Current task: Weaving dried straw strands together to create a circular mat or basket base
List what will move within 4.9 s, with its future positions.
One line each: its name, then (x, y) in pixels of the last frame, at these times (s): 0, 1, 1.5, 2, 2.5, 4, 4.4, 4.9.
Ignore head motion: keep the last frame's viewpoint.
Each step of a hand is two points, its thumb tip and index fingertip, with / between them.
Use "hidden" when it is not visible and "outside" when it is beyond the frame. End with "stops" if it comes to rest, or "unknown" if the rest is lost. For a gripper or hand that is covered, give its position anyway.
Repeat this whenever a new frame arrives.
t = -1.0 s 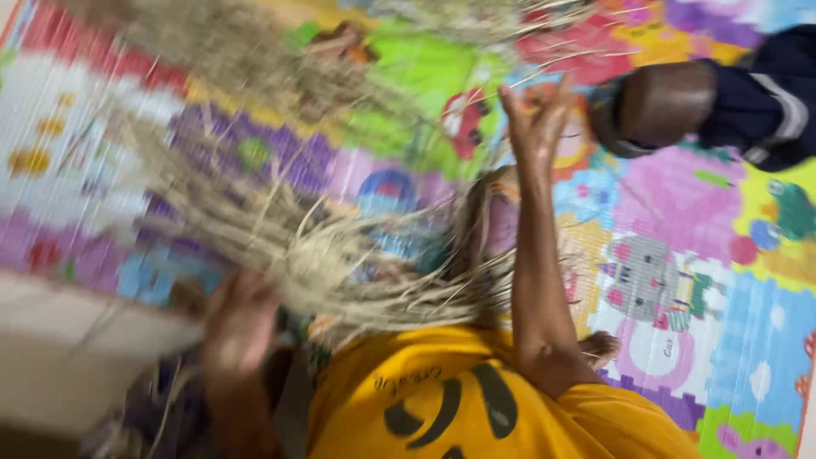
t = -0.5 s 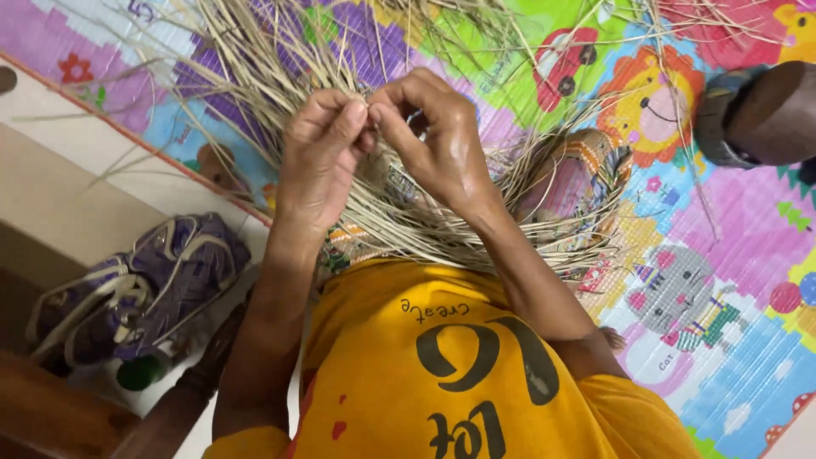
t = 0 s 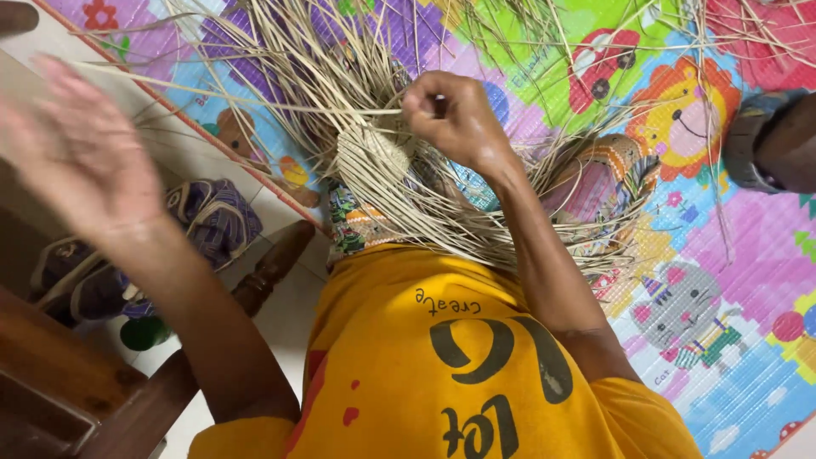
single dried straw strand: (261, 102) (288, 127) (344, 143) hidden hidden hidden hidden hidden
left hand: (41, 122)/(47, 79) (344, 138)/(340, 130) (349, 156)/(346, 144) (356, 167)/(354, 160) (356, 164)/(358, 159) (362, 169)/(364, 165) stops
right hand: (414, 109)/(414, 114) (374, 124)/(380, 129) (383, 121)/(386, 123) (359, 164)/(351, 150) (365, 178)/(365, 176) (370, 176)/(382, 172) (363, 167)/(377, 181) (361, 165)/(365, 155)

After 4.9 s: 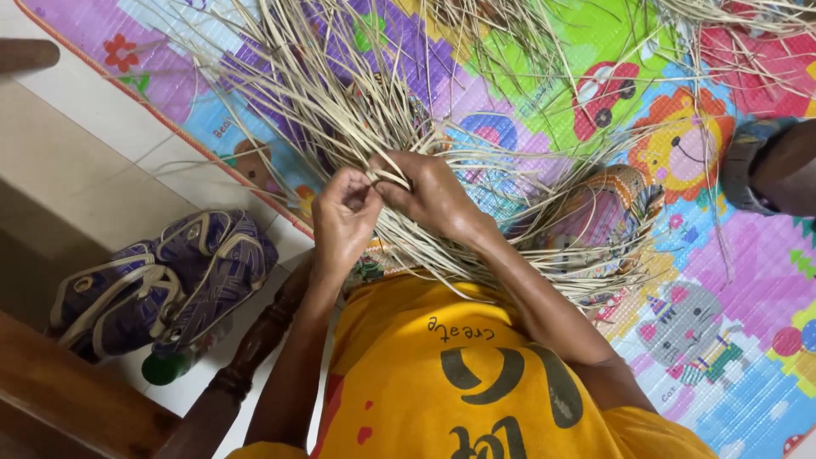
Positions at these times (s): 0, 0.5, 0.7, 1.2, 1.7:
right hand: (376, 189)/(380, 179) (385, 203)/(383, 194) (402, 182)/(403, 179) (389, 206)/(396, 196) (384, 189)/(392, 183)

